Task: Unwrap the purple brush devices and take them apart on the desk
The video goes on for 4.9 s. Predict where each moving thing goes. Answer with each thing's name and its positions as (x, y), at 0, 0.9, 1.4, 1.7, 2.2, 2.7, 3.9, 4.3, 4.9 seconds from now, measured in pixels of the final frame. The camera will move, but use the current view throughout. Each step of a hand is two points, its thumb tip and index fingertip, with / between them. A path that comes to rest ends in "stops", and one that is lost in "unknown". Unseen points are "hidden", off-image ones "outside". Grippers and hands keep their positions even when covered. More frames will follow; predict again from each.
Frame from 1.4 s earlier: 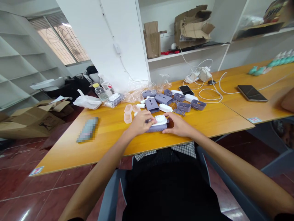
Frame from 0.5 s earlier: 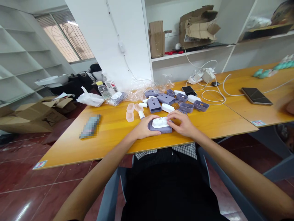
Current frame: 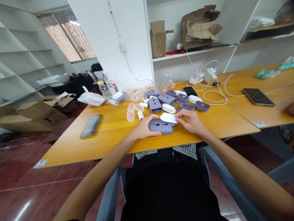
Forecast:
purple brush body: (161, 127) (156, 121) (159, 115) stops
purple brush device with white bristles: (119, 98) (119, 98) (119, 98) (119, 98) (119, 98) (119, 98) (118, 96) (115, 99) (147, 133)
clear plastic wrapper: (118, 99) (118, 99) (118, 99) (118, 99) (118, 99) (118, 99) (117, 96) (114, 99) (146, 134)
left hand: (161, 134)/(160, 119) (159, 127)/(156, 118) (161, 120)/(158, 111) (153, 130)/(152, 119) (152, 134)/(150, 124) (152, 134)/(150, 124) (120, 99)/(113, 99) (114, 106)/(107, 101) (137, 145)/(135, 132)
right hand: (175, 118)/(175, 121) (174, 122)/(173, 121) (172, 124)/(168, 117) (172, 126)/(168, 117) (168, 129)/(170, 117) (168, 129)/(171, 117) (169, 128)/(169, 123) (170, 127)/(169, 123) (165, 131)/(163, 129)

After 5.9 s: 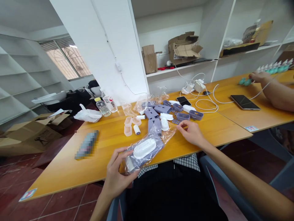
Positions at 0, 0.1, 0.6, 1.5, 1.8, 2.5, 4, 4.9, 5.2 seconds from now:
purple brush device with white bristles: (145, 152) (145, 153) (149, 156) (148, 149) (155, 147) (160, 156) (167, 127) (161, 141) (159, 135)
clear plastic wrapper: (147, 151) (147, 151) (147, 157) (146, 150) (149, 149) (152, 153) (124, 101) stops
translucent pink cap: (130, 164) (130, 165) (132, 168) (129, 153) (136, 151) (141, 146) (151, 128) (144, 147) (144, 139)
left hand: (136, 165)/(134, 153) (135, 165)/(133, 153) (138, 169)/(135, 160) (126, 160)/(126, 157) (123, 160)/(125, 165) (132, 140)/(128, 143) (101, 110)/(87, 107) (145, 137)/(146, 133) (150, 146)/(150, 130)
right hand: (177, 125)/(179, 129) (177, 124)/(179, 127) (167, 142)/(167, 145) (164, 147)/(161, 139) (172, 146)/(168, 134) (167, 141)/(167, 134) (178, 135)/(178, 125) (174, 149)/(169, 139) (171, 141)/(166, 132)

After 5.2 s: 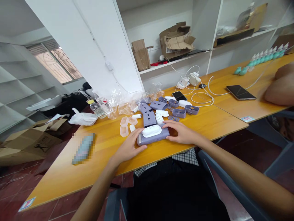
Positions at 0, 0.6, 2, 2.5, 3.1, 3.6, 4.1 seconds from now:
purple brush device with white bristles: (153, 134) (156, 136) (160, 141) (162, 141) (164, 134) (164, 136) (161, 134)
translucent pink cap: (140, 139) (141, 141) (144, 147) (145, 148) (134, 142) (134, 139) (132, 136)
left hand: (146, 146)/(145, 130) (147, 147)/(143, 131) (148, 155)/(145, 136) (151, 158)/(147, 139) (139, 147)/(134, 133) (137, 143)/(135, 133) (130, 145)/(127, 137)
right hand: (167, 139)/(162, 130) (169, 138)/(162, 127) (170, 148)/(161, 127) (168, 150)/(161, 133) (169, 142)/(165, 127) (170, 143)/(164, 128) (169, 141)/(165, 123)

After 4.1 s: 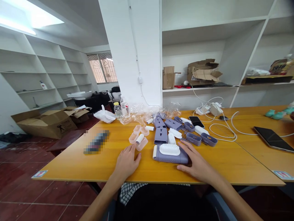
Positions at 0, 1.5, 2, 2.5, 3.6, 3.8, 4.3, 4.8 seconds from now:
small white roller: (155, 152) (155, 152) (155, 152) (154, 152) (155, 158) stops
left hand: (138, 153)/(137, 144) (139, 158)/(137, 147) (137, 157)/(139, 143) (142, 152)/(142, 144) (156, 169)/(157, 150) stops
right hand: (179, 164)/(178, 143) (189, 163)/(189, 150) (189, 163)/(189, 150) (183, 160)/(178, 151) (177, 166)/(172, 146) (177, 166)/(172, 147) stops

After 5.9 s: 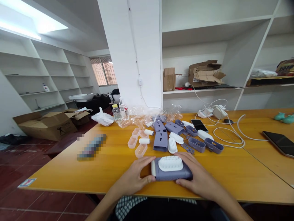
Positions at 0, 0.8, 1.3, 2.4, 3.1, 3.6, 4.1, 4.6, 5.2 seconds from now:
purple brush device with white bristles: (171, 168) (172, 168) (173, 167) (174, 169) (174, 173) (174, 167) (175, 163) stops
small white roller: (153, 168) (154, 169) (155, 169) (155, 172) (154, 175) (154, 169) (149, 155) (148, 147) (144, 147)
left hand: (156, 179)/(156, 158) (153, 179)/(160, 159) (154, 180)/(161, 159) (157, 184)/(161, 161) (151, 187)/(153, 174) (151, 178)/(155, 172) (146, 163)/(151, 160) (145, 157)/(151, 149) (138, 162)/(137, 153)
right hand: (178, 179)/(173, 156) (178, 179)/(174, 157) (178, 180)/(174, 157) (179, 182)/(174, 158) (179, 188)/(173, 159) (178, 181)/(175, 155) (179, 176)/(176, 154) (178, 176)/(175, 155) (198, 162)/(195, 151)

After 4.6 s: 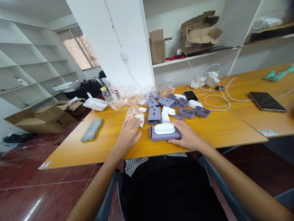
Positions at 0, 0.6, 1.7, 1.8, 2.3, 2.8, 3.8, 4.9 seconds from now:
left hand: (140, 131)/(144, 124) (135, 136)/(133, 129) (138, 139)/(135, 128) (138, 139)/(135, 129) (137, 140)/(140, 135) (152, 141)/(151, 136) (153, 143)/(151, 129) (153, 148)/(152, 143)
right hand: (169, 140)/(166, 125) (185, 128)/(184, 120) (184, 130)/(184, 120) (184, 130)/(185, 120) (184, 130)/(185, 120) (176, 138)/(173, 123) (175, 138)/(171, 124) (177, 145)/(176, 135)

